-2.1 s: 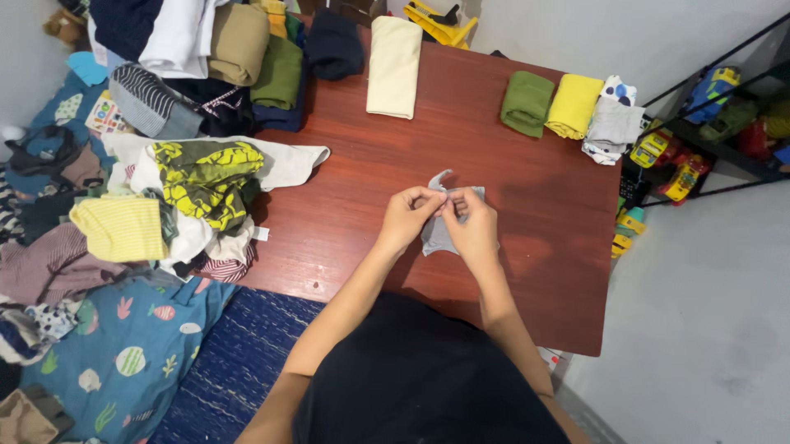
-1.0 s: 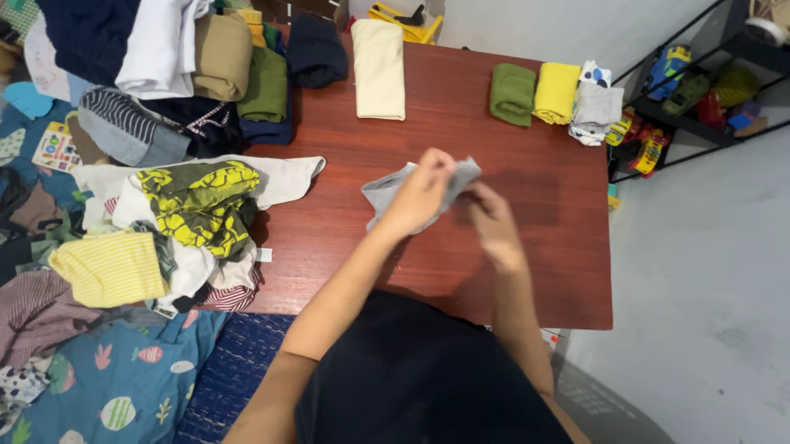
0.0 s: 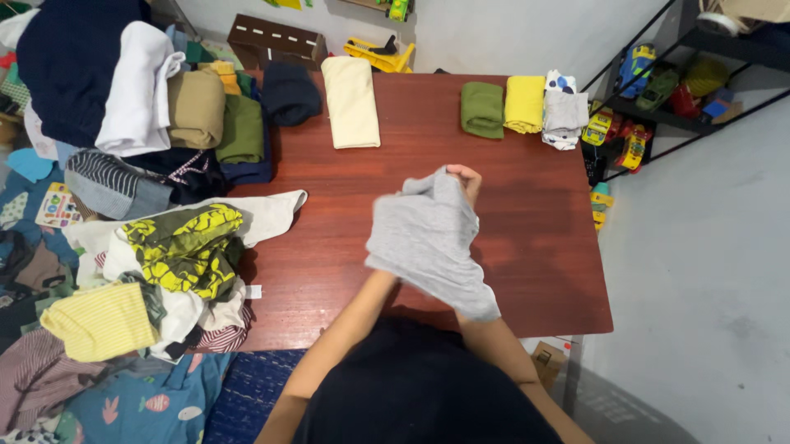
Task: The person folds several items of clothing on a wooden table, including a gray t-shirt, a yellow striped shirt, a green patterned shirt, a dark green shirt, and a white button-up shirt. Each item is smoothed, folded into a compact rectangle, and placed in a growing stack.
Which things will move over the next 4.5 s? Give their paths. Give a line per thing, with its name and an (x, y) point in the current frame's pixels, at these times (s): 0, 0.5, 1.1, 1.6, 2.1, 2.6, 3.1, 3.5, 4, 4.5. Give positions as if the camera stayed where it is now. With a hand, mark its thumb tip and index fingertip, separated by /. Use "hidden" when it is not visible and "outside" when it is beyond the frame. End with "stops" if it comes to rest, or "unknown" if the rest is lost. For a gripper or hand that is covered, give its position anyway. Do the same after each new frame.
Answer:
gray sleeveless t-shirt: (430, 241) (418, 250) (411, 264) (458, 137) (483, 178) (428, 194) (419, 195) (422, 194) stops
left hand: (430, 215)/(437, 202) (371, 195)/(382, 189) (354, 227)/(361, 229) (372, 111)/(360, 94) (408, 177)/(407, 160) (375, 242)/(369, 246) (377, 263)/(379, 248) (387, 246)/(373, 232) (391, 231)/(382, 224) (386, 279)/(388, 254)
right hand: (441, 181)/(449, 172) (465, 230)/(456, 224) (454, 255)/(448, 261) (564, 131)/(556, 124) (579, 149)/(581, 120) (381, 163)/(372, 129) (459, 257)/(460, 233) (475, 249)/(474, 235) stops

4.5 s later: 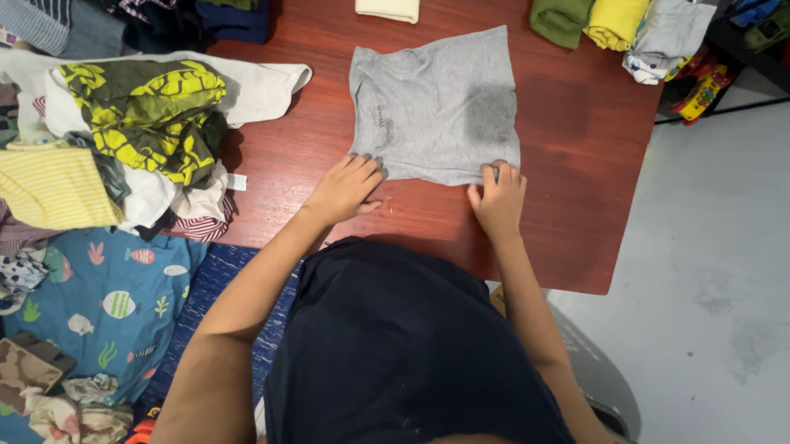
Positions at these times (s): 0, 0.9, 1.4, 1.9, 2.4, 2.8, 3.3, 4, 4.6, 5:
gray sleeveless t-shirt: (436, 111) (431, 137) (431, 132) (427, 126) (421, 144) (422, 124) (419, 119) (413, 136) (403, 129) (392, 139)
left hand: (375, 202)/(381, 175) (364, 139)/(352, 132) (374, 96)/(383, 82) (374, 91)/(376, 72) (348, 169)/(360, 146) (374, 185)/(375, 161) (402, 161)/(385, 129) (394, 141)/(387, 131) (396, 143)/(391, 139) (396, 140)/(399, 129)
right hand: (475, 184)/(482, 169) (503, 146)/(509, 136) (483, 74)/(485, 69) (502, 86)/(499, 80) (456, 184)/(450, 166) (460, 128)/(452, 100) (417, 153)/(412, 148) (408, 179)/(400, 150) (416, 124)/(420, 120) (408, 144)/(420, 129)

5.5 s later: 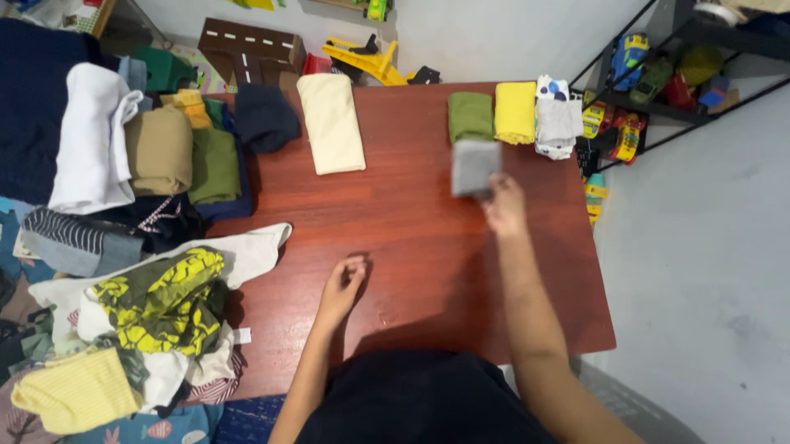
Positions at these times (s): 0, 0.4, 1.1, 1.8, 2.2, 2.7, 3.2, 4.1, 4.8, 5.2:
gray sleeveless t-shirt: (475, 168) (520, 105) (519, 118) stops
yellow striped shirt: (77, 386) (77, 386) (77, 386) (77, 386) (79, 379) (30, 404) (283, 288) (347, 288) (427, 171) (381, 136)
left hand: (362, 271)/(362, 261) (348, 277)/(353, 271) (344, 275)/(350, 270) (109, 395)/(100, 391) (94, 419)/(59, 423) outside (204, 355)/(213, 315) (382, 349)/(356, 299) (326, 346)/(333, 329) (326, 344)/(332, 326)
right hand: (494, 176)/(493, 174) (533, 111)/(539, 110) (460, 183)/(457, 184) (385, 282)/(382, 278) (385, 285)/(380, 282) (358, 302)/(353, 297) (320, 307)/(313, 278) (353, 297)/(354, 265) (442, 178)/(448, 162) (406, 143)/(409, 137)

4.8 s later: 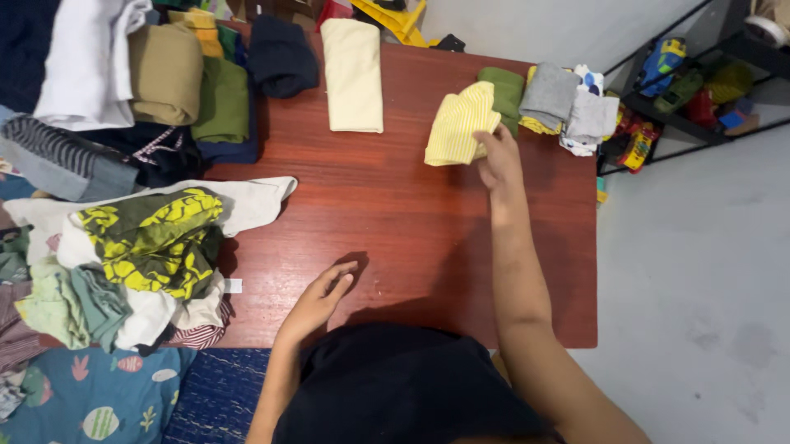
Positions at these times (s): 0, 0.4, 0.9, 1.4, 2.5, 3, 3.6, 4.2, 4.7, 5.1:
yellow striped shirt: (462, 125) (415, 86) stops
green and yellow turtle-print shirt: (157, 237) (157, 237) (157, 237) (143, 223) (390, 236) (409, 237) (408, 214) (408, 206) (400, 225) (402, 249)
left hand: (350, 279)/(356, 265) (351, 275)/(355, 262) (227, 266)/(233, 256) (143, 268)/(94, 281) (306, 242)/(289, 222) (352, 265)/(342, 248) (354, 249)/(348, 238) (380, 226)/(373, 222) (381, 223)/(379, 223) (389, 226)/(389, 236)
right hand: (477, 132)/(483, 119) (441, 96)/(442, 92) (416, 175)/(409, 173) (407, 213)/(401, 210) (447, 223)/(444, 216) (445, 252)/(434, 240) (432, 226)/(432, 209) (378, 223)/(368, 206) (398, 190)/(397, 185) (395, 225)/(398, 217)

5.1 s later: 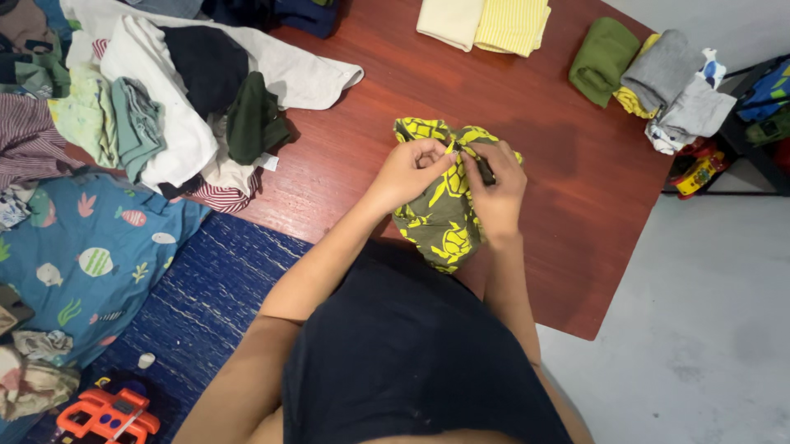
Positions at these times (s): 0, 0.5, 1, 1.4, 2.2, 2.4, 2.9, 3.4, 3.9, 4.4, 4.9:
green and yellow turtle-print shirt: (449, 189) (444, 192) (436, 193) (433, 197) (435, 192) (436, 192) (436, 186) (441, 185) (444, 179) stops
left hand: (454, 158)/(449, 169) (447, 163)/(448, 172) (448, 160)/(445, 167) (449, 161)/(446, 167) (443, 157)/(441, 165) (445, 196)/(442, 182) (430, 159)/(441, 154) (438, 185)/(443, 137) (452, 172)/(448, 157) stops
right hand: (464, 157)/(472, 149) (464, 167)/(460, 155) (470, 165)/(470, 160) (464, 168)/(459, 157) (450, 166)/(459, 158) (449, 167)/(458, 164) (458, 165)/(465, 157) (459, 169)/(460, 162) (492, 151)/(495, 144) (469, 168)/(470, 157) (471, 169)/(472, 161)

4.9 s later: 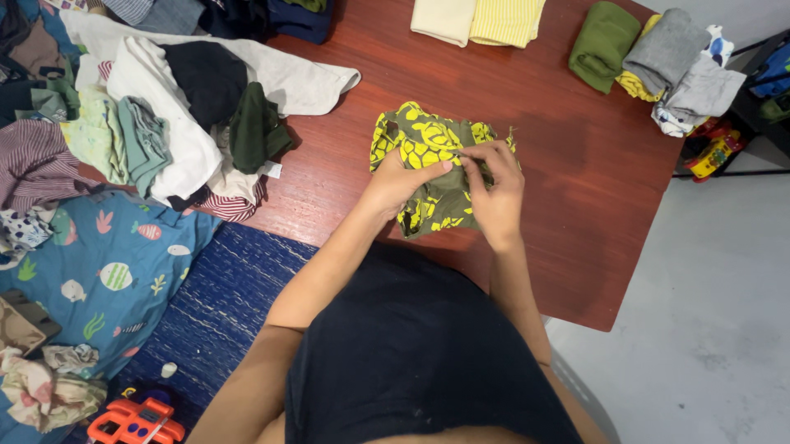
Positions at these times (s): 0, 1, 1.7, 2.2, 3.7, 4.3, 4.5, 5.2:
green and yellow turtle-print shirt: (439, 166) (444, 170) (435, 173) (441, 171) (431, 180) stops
left hand: (446, 165)/(448, 147) (445, 166)/(448, 147) (443, 165)/(439, 150) (447, 169)/(451, 164) (447, 164)/(444, 147) stops
right hand: (466, 160)/(466, 152) (463, 166)/(461, 156) (449, 164)/(457, 157) (467, 147)/(472, 141) (462, 167)/(468, 161) (461, 168)/(464, 158) (465, 164)/(467, 157) (450, 173)/(461, 158)

